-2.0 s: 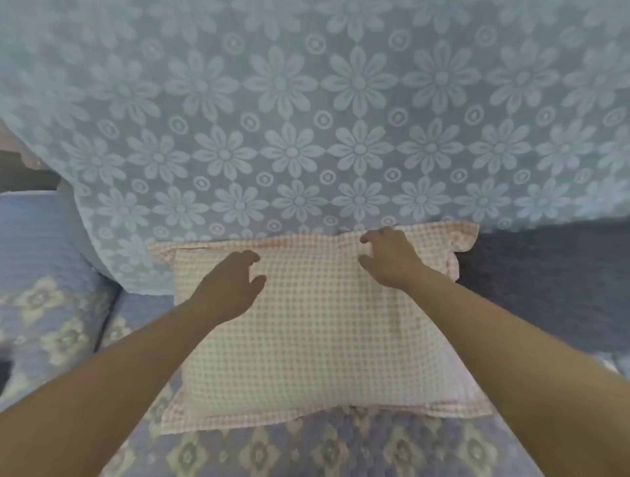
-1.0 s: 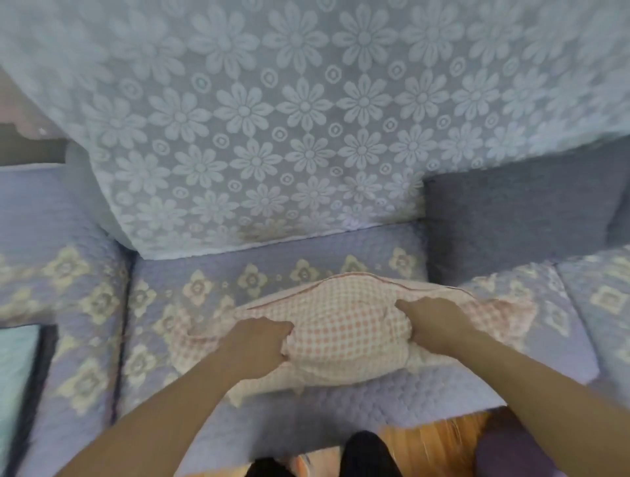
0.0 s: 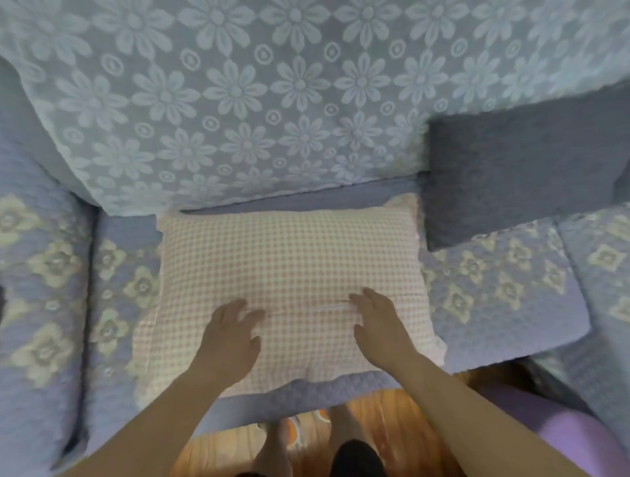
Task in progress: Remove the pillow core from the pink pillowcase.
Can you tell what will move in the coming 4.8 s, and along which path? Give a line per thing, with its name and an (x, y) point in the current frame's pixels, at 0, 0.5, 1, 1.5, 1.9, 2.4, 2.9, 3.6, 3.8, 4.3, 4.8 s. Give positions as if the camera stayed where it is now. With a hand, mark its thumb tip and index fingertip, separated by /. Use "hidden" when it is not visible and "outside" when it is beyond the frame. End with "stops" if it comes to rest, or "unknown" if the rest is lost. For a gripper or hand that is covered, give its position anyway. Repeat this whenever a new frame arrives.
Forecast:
pink checkered pillowcase: (290, 293) (292, 286) (303, 288) (302, 288) (299, 290) (315, 280) (375, 282) (196, 315) (147, 325) (126, 370) (113, 366)
left hand: (258, 337)/(264, 309) (277, 321)/(285, 311) (277, 310)/(283, 310) (249, 335)/(254, 326) (330, 326)/(334, 315) (338, 318)/(347, 296) (437, 294)/(420, 246) (98, 156)/(76, 259) (23, 190)/(60, 239) outside/(13, 268) outside
right hand: (359, 324)/(355, 292) (417, 320)/(422, 306) (426, 309)/(423, 308) (433, 308)/(419, 301) (429, 311)/(425, 319) (423, 306)/(414, 298) (447, 304)/(437, 282) (109, 195)/(150, 164) (137, 239)/(198, 192) (131, 208)/(133, 180) (33, 242)/(24, 221)

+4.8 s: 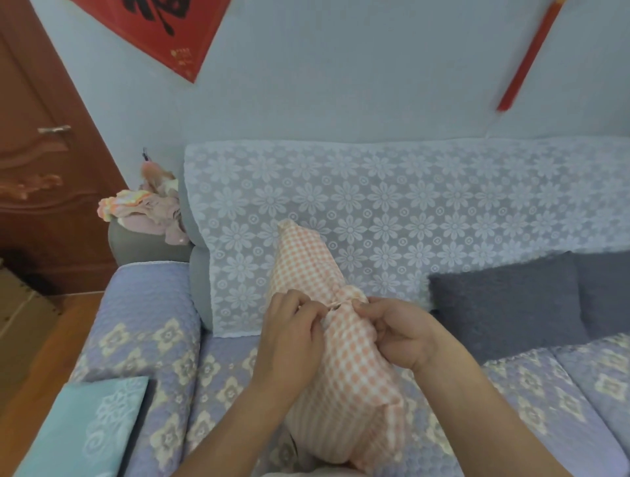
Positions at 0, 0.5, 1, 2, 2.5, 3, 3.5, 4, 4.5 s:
pink checkered pillowcase: (337, 354) (332, 355) (333, 364) (343, 341) (346, 344) (388, 345) (305, 392) (327, 407) (354, 440)
white pillow core: hidden hidden hidden hidden hidden hidden hidden (386, 409) (361, 411)
left hand: (315, 315)/(326, 314) (331, 316)/(338, 317) (324, 322)/(329, 323) (291, 353)/(297, 362) (343, 348)/(345, 362) (301, 384)/(307, 387) (322, 412)/(326, 418) (326, 426)/(334, 437) (262, 443)/(269, 452)
right hand: (348, 309)/(333, 308) (342, 313)/(330, 311) (332, 311)/(338, 315) (354, 295)/(352, 301) (348, 315)/(363, 302) (430, 293)/(441, 297) (369, 406)/(366, 397) (331, 416)/(338, 429) (412, 387)/(412, 390)

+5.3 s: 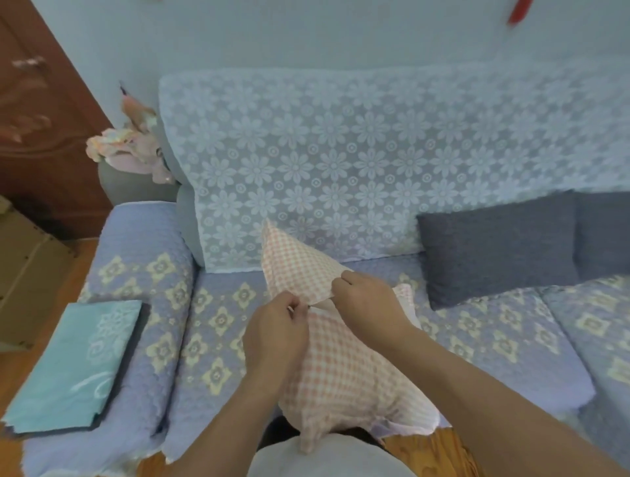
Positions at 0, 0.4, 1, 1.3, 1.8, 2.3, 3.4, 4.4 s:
pink checkered pillowcase: (340, 344) (338, 322) (334, 291) (347, 286) (353, 223) (317, 241) (318, 247) (292, 251)
white pillow core: hidden hidden (307, 299) (303, 301) (317, 309) (311, 307) (281, 339) (263, 326)
left hand: (301, 299)/(302, 313) (330, 274)/(290, 255) (273, 264)/(251, 248) (264, 247)/(271, 235) (293, 264)/(303, 259) (271, 226)/(281, 237) (273, 254)/(291, 253) (262, 297)/(268, 297)
right hand: (343, 299)/(346, 304) (352, 253)/(364, 265) (334, 252)/(349, 261) (344, 244)/(350, 248) (346, 233)/(341, 222) (340, 289)/(339, 281) (294, 281)/(299, 243) (285, 255)/(286, 243)

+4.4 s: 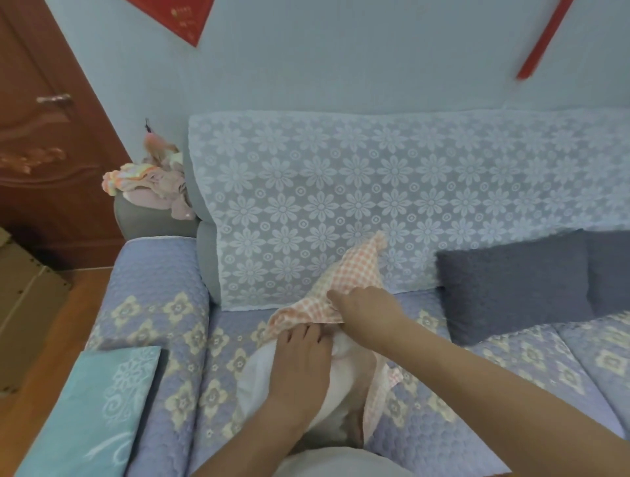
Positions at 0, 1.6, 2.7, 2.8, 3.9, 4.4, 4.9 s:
pink checkered pillowcase: (335, 300) (381, 387) (418, 356) (418, 356) (423, 366) (409, 371) (498, 395)
white pillow core: (310, 384) (295, 372) (328, 369) (328, 369) (290, 362) (296, 367) (306, 364)
left hand: (319, 357)/(324, 356) (351, 387)/(332, 339) (294, 385)/(290, 367) (316, 369)/(314, 351) (266, 335)/(257, 324) (343, 422)/(339, 369) (352, 407)/(344, 363)
right hand: (339, 310)/(338, 296) (351, 342)/(350, 350) (428, 412)/(433, 399) (388, 366)/(391, 351) (483, 330)/(490, 334) (414, 387)/(432, 413) (508, 407)/(528, 402)

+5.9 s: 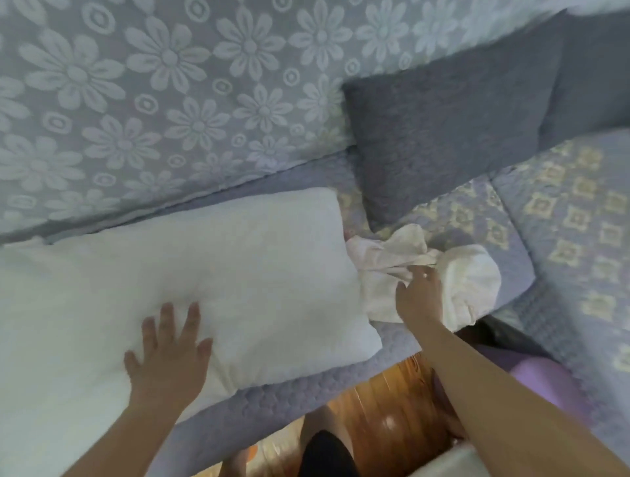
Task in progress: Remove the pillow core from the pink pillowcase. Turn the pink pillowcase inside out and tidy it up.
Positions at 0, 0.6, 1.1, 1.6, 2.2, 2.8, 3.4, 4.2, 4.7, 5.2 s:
pink checkered pillowcase: (423, 280) (433, 276) outside outside hidden hidden hidden hidden hidden hidden
left hand: (206, 339)/(189, 307) (339, 317)/(339, 309) unknown
right hand: (404, 281)/(410, 266) (532, 312)/(531, 293) unknown

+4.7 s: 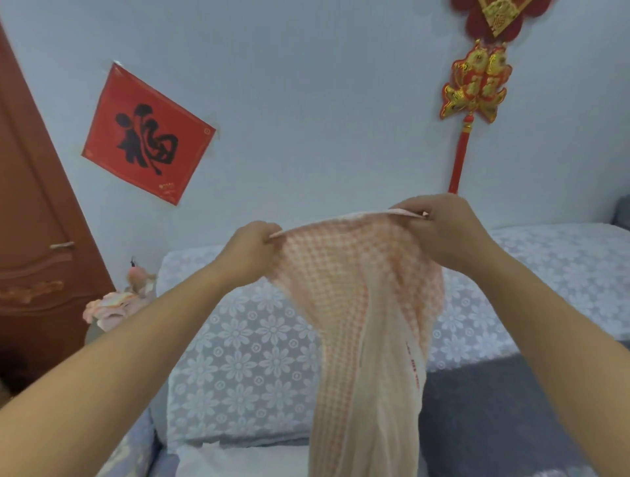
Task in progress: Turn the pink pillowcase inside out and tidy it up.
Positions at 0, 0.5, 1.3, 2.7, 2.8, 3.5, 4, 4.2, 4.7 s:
pink checkered pillowcase: (369, 329) (342, 277) (351, 338) (356, 392) (360, 396) (364, 341) (340, 395) (340, 403) (380, 386)
left hand: (275, 240)/(276, 252) (257, 182)/(263, 183) (270, 200)/(277, 196) (383, 314)/(374, 303) (345, 347)/(345, 339) (254, 260)/(249, 264) (253, 326)/(244, 343) (308, 317)/(300, 327) (307, 370)/(308, 392)
right hand: (392, 214)/(386, 220) (451, 206)/(462, 217) (398, 253)/(398, 269) (408, 296)/(399, 306) (433, 293)/(418, 297) (492, 282)/(472, 273) (457, 380)/(456, 388) (374, 368)/(369, 327) (417, 251)/(400, 259)

